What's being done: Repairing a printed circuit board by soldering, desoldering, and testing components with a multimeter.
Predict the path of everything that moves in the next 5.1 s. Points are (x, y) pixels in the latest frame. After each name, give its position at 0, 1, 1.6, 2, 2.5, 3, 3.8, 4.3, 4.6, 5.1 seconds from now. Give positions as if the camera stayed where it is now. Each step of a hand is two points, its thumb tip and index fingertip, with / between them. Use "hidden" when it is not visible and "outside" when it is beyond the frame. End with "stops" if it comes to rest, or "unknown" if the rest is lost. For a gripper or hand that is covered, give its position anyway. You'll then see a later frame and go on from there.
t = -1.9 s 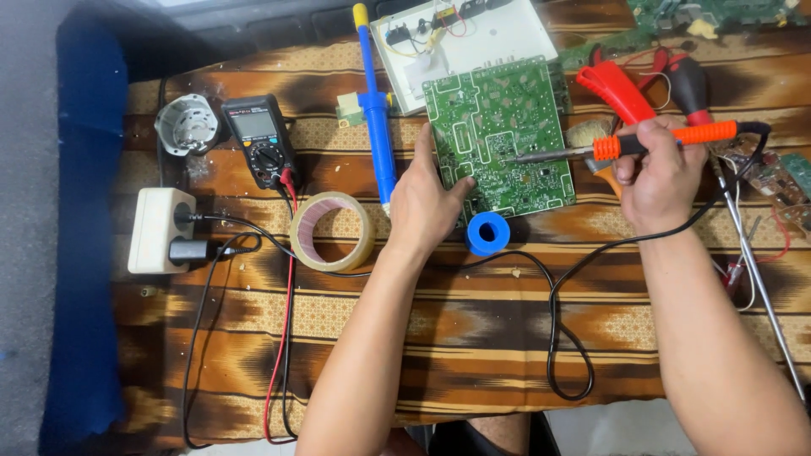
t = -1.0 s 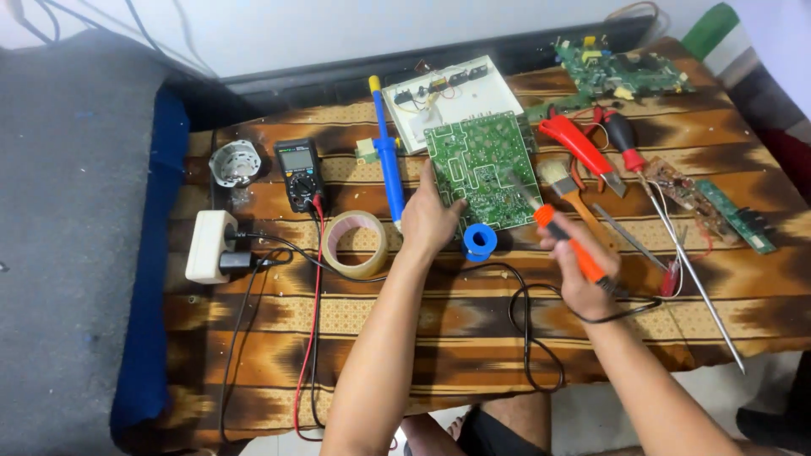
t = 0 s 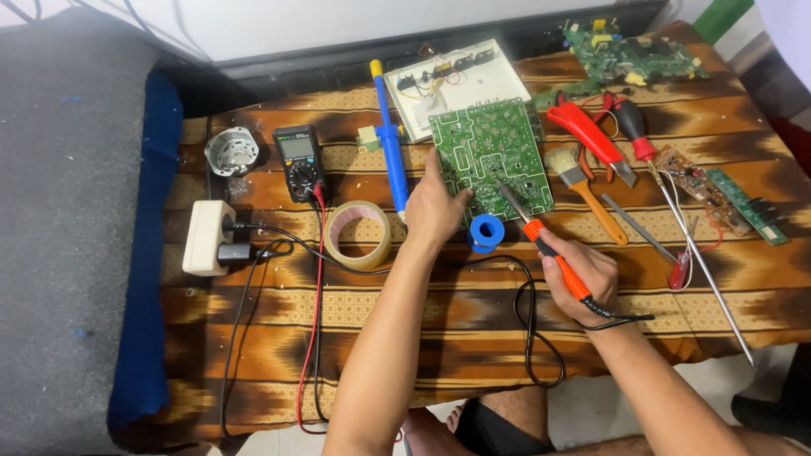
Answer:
orange and black soldering iron: (549, 250) (594, 223) (620, 195) (622, 149) (608, 178) (607, 175) (604, 179) stops
blue desoldering pump with yellow cap: (389, 142) (385, 133) (451, 168) (508, 251) (493, 282) (398, 137) (415, 141) stops
left hand: (469, 196)/(434, 152) (398, 155)/(363, 137) (488, 192)/(452, 183) (487, 248)/(486, 248) (505, 305)/(476, 276) (399, 121)/(414, 134) (418, 136)/(415, 121) stops
right hand: (550, 253)/(541, 234) (593, 231)/(593, 208) (629, 211)/(612, 181) (666, 153)/(612, 136) (635, 171)/(604, 170) (625, 161)/(599, 168) (619, 165)/(595, 174) stops

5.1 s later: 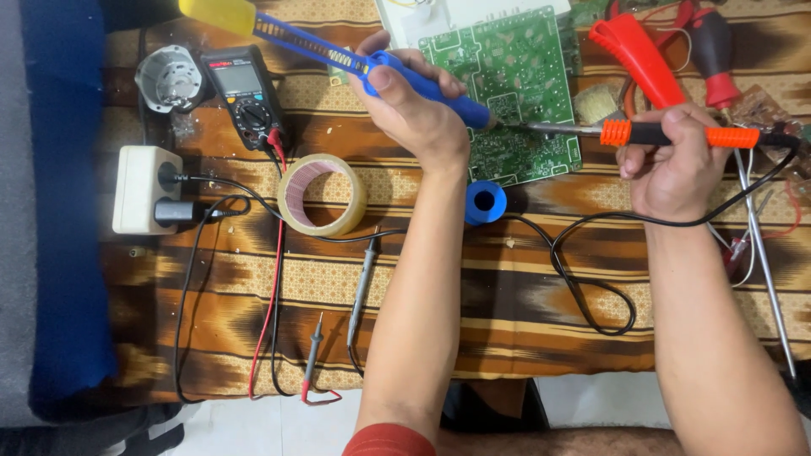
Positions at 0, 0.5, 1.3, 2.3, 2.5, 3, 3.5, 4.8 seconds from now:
orange and black soldering iron: (648, 133) (650, 133) (655, 131) (684, 129) (706, 123) (660, 150) (654, 153) (641, 138)
blue desoldering pump with yellow cap: (379, 73) (382, 77) (382, 79) (312, 105) (517, 131) (531, 266) (536, 258) (385, 75)
left hand: (373, 77)/(387, 43) (376, 86)/(393, 46) (373, 86)/(391, 46) (295, 126)/(336, 59) (565, 159)/(536, 118) (549, 230)/(548, 236) (564, 224)/(565, 227) (376, 93)/(384, 43)
right hand: (672, 116)/(639, 126) (665, 118)/(637, 126) (666, 114)/(640, 128) (698, 112)/(662, 120) (725, 102)/(685, 106) (667, 146)/(626, 124) (677, 142)/(622, 126) (671, 125)/(642, 131)

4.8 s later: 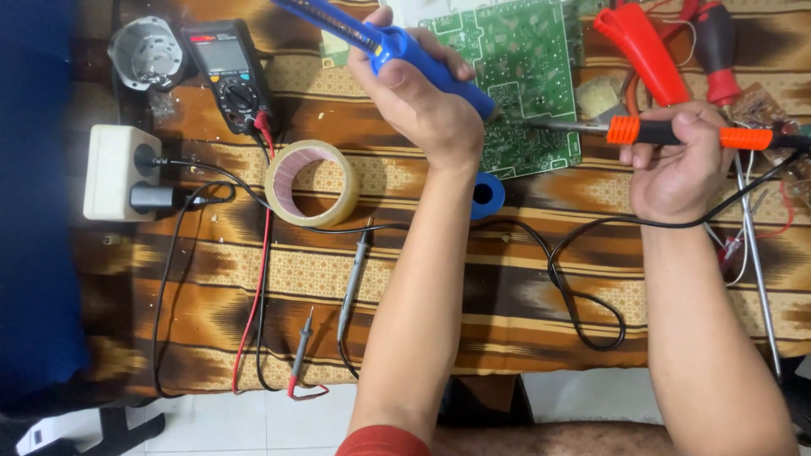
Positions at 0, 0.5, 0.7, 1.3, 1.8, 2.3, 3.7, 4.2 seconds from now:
orange and black soldering iron: (656, 132) (661, 129) (660, 127) (695, 129) (692, 125) (370, 353) (141, 143) (141, 143)
blue desoldering pump with yellow cap: (395, 53) (396, 54) (398, 55) (393, 41) (387, 72) (406, 96) stops
grey test probe with red lead: (302, 350) (302, 350) (302, 350) (302, 350) (302, 350) (302, 350) (292, 238) (290, 330)
grey test probe with black lead: (354, 281) (354, 281) (354, 281) (354, 281) (354, 281) (354, 281) (354, 281) (389, 343)
left hand: (384, 74)/(392, 20) (391, 74)/(399, 22) (396, 78)/(402, 22) (363, 49)/(385, 18) (410, 110)/(352, 80) (401, 242)/(425, 229) (278, 247)/(267, 235) (269, 390)/(258, 357)
right hand: (680, 120)/(650, 125) (677, 115)/(647, 123) (675, 115)/(645, 122) (728, 116)/(692, 116) (669, 115)/(680, 81) (393, 299)/(368, 257) (363, 277)/(336, 262) (407, 332)/(377, 315)

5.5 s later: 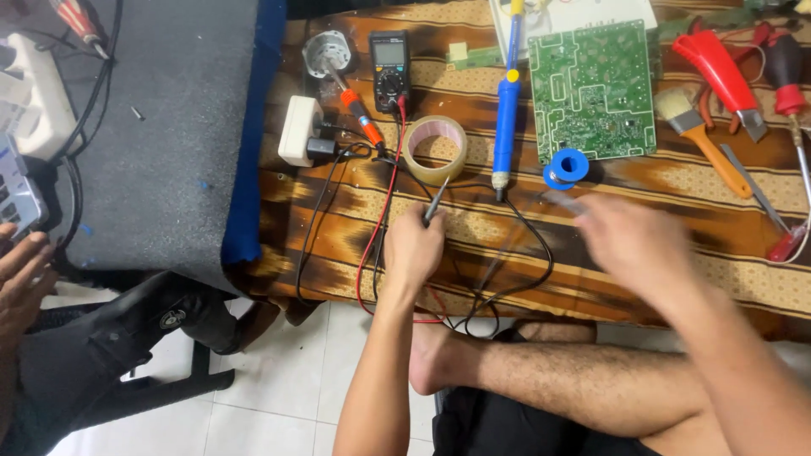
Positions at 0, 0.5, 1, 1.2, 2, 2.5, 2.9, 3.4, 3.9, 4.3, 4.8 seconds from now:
black digital multimeter: (390, 71) (390, 71) (389, 61) (392, 60) (393, 58) (408, 45) (398, 38) outside (431, 44) (444, 41) (444, 41)
grey test probe with red lead: (433, 205) (332, 146) (367, 88) (370, 87) (365, 81) (462, 141) (359, 14) outside (406, 10) (515, 90) (539, 109)
grey test probe with black lead: (570, 204) (769, 196) (681, 213) (674, 210) (680, 206) (753, 159) (721, 169) (725, 167) (726, 167) (717, 164) (675, 127)
left hand: (441, 213)/(436, 226) (353, 139)/(349, 160) (365, 108)/(358, 113) (370, 104)/(359, 111) (362, 105)/(352, 108) (469, 140)/(506, 124) (416, 42)/(377, 9) (450, 1)/outside (454, 44)/(426, 12) (564, 64)/(556, 34) (583, 97)/(580, 85)
right hand: (583, 220)/(581, 219) (774, 172)/(749, 178) (665, 187)/(656, 188) (660, 183)/(652, 185) (665, 181)/(654, 184) (783, 137)/(715, 116) (728, 141)/(702, 124) (733, 135)/(705, 123) (731, 132)/(696, 124) (703, 132)/(695, 125) (639, 104)/(644, 92)

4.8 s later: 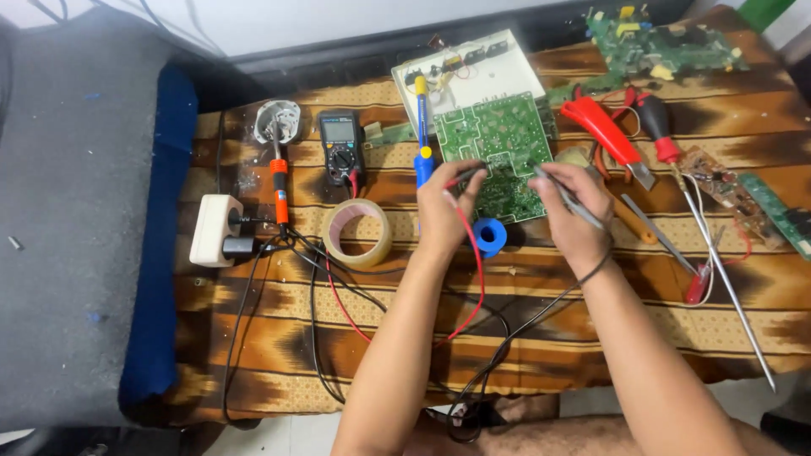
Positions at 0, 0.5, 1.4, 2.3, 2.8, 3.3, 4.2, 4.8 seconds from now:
grey test probe with red lead: (456, 181) (453, 178) (467, 180) (468, 180) (339, 165) (302, 142) (311, 143) (459, 179)
grey test probe with black lead: (569, 200) (561, 194) (554, 193) (555, 194) (550, 198) (545, 199) (522, 190) (554, 195)
left hand: (487, 174)/(482, 163) (478, 171)/(475, 167) (485, 179)/(482, 172) (488, 177)/(483, 176) (350, 144)/(349, 127) (320, 141)/(300, 114) (321, 144)/(306, 119) (476, 170)/(469, 147)
right hand: (537, 177)/(539, 166) (526, 176)/(524, 176) (519, 178)/(518, 175) (525, 178)/(519, 177) (522, 182)/(518, 178) (514, 184)/(508, 167) (487, 217)/(495, 162) (531, 175)/(525, 156)

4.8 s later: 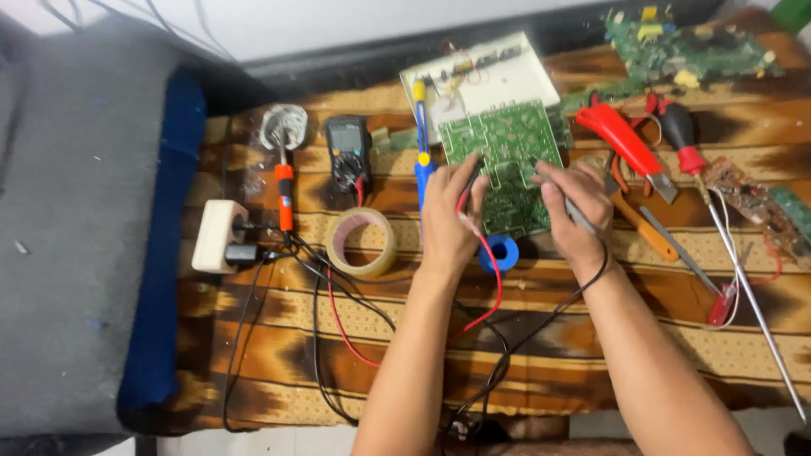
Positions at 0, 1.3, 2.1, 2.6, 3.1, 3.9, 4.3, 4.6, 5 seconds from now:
left hand: (485, 178)/(478, 154) (487, 181)/(486, 177) (489, 183)/(486, 178) (488, 182)/(486, 178) (493, 182)/(489, 176) stops
right hand: (543, 183)/(537, 164) (530, 185)/(533, 177) (527, 185)/(528, 177) (531, 184)/(530, 179) (535, 184)/(533, 181) (537, 179)/(533, 177) (543, 180)/(536, 178) stops

